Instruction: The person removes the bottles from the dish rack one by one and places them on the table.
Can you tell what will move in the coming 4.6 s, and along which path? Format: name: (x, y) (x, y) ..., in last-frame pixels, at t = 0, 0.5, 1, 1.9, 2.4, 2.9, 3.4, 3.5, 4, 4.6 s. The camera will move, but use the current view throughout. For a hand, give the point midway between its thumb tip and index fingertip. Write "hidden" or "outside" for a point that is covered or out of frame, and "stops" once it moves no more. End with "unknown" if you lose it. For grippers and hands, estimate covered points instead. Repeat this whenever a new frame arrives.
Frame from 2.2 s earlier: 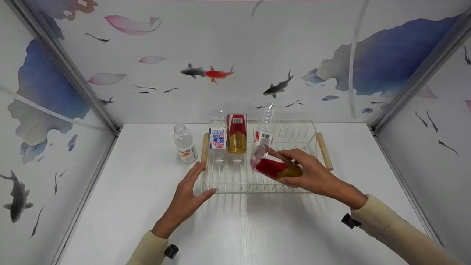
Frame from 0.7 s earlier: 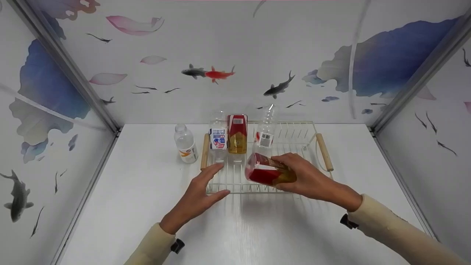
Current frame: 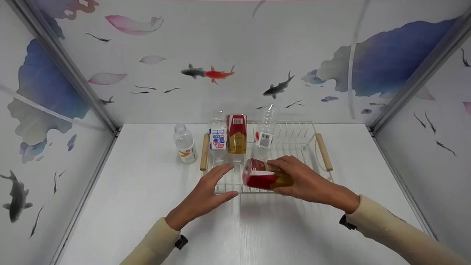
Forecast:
red and gold labeled plastic bottle: (269, 176) (268, 178) (265, 183) (262, 186) (262, 186) (262, 186) (258, 183) (257, 182) (251, 179) (242, 172)
left hand: (241, 179) (248, 179) (253, 180) (263, 185) (265, 187) (266, 189) (259, 187) (257, 185) (251, 182) (242, 177)
right hand: (273, 178) (272, 181) (270, 184) (266, 190) (267, 189) (265, 191) (271, 183) (272, 182) (276, 174) (282, 164)

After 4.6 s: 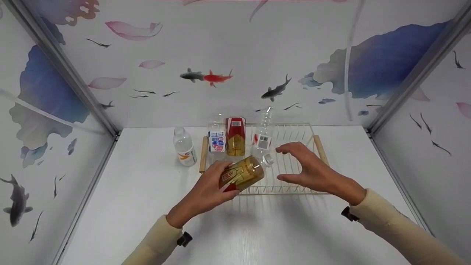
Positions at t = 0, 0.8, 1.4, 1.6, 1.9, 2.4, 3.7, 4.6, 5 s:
red and gold labeled plastic bottle: (241, 174) (230, 168) (223, 167) (219, 167) (213, 165) (201, 162) (173, 161) (165, 164) (164, 165)
left hand: (241, 179) (232, 174) (226, 173) (222, 172) (216, 170) (205, 169) (177, 166) (170, 167) (168, 168)

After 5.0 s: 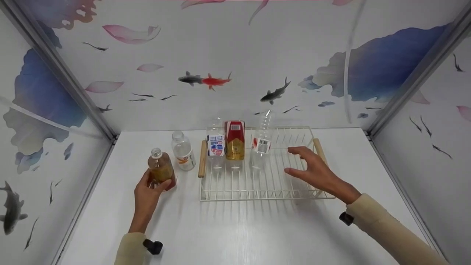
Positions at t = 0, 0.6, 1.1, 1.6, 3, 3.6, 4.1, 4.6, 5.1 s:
left hand: (166, 172) (167, 173) (169, 173) (169, 173) (168, 187) (189, 187) (202, 185) (210, 182) (213, 181)

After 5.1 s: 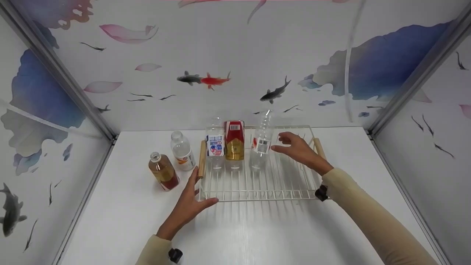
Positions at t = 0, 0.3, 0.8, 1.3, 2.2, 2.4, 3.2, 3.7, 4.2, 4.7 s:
clear bottle with red and white label: (261, 141) (261, 141) (261, 140) (261, 140) (268, 137) (271, 137) (288, 138) (293, 141) (291, 147) (285, 152)
right hand: (278, 142) (274, 142) (269, 141) (269, 140) (274, 137) (277, 138) (293, 138) (299, 141) (297, 146) (291, 152)

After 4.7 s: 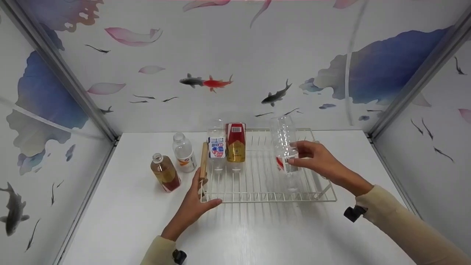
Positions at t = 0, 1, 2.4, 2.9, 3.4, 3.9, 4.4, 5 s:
clear bottle with red and white label: (286, 155) (277, 162) (271, 170) (271, 172) (268, 174) (266, 175) (263, 177) (259, 181)
left hand: (215, 182) (215, 182) (215, 183) (213, 184) (212, 182) (213, 182) (220, 182) (229, 184)
right hand: (292, 154) (283, 163) (278, 172) (277, 174) (275, 176) (273, 177) (272, 177) (270, 182)

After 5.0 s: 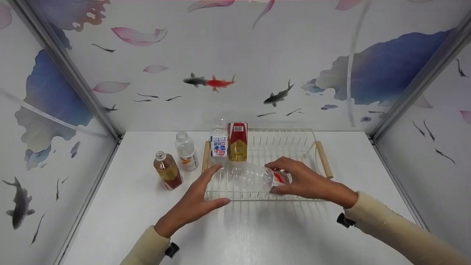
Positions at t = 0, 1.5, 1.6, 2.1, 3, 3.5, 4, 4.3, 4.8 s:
clear bottle with red and white label: (260, 180) (258, 191) (258, 191) (258, 192) (248, 189) (233, 188) (214, 186) (205, 186) (192, 187)
left hand: (230, 182) (259, 193) (260, 194) (261, 196) (244, 194) (232, 194) (214, 194) (206, 194) (196, 195)
right hand: (271, 180) (267, 193) (266, 194) (266, 195) (269, 184) (273, 167) (278, 158) stops

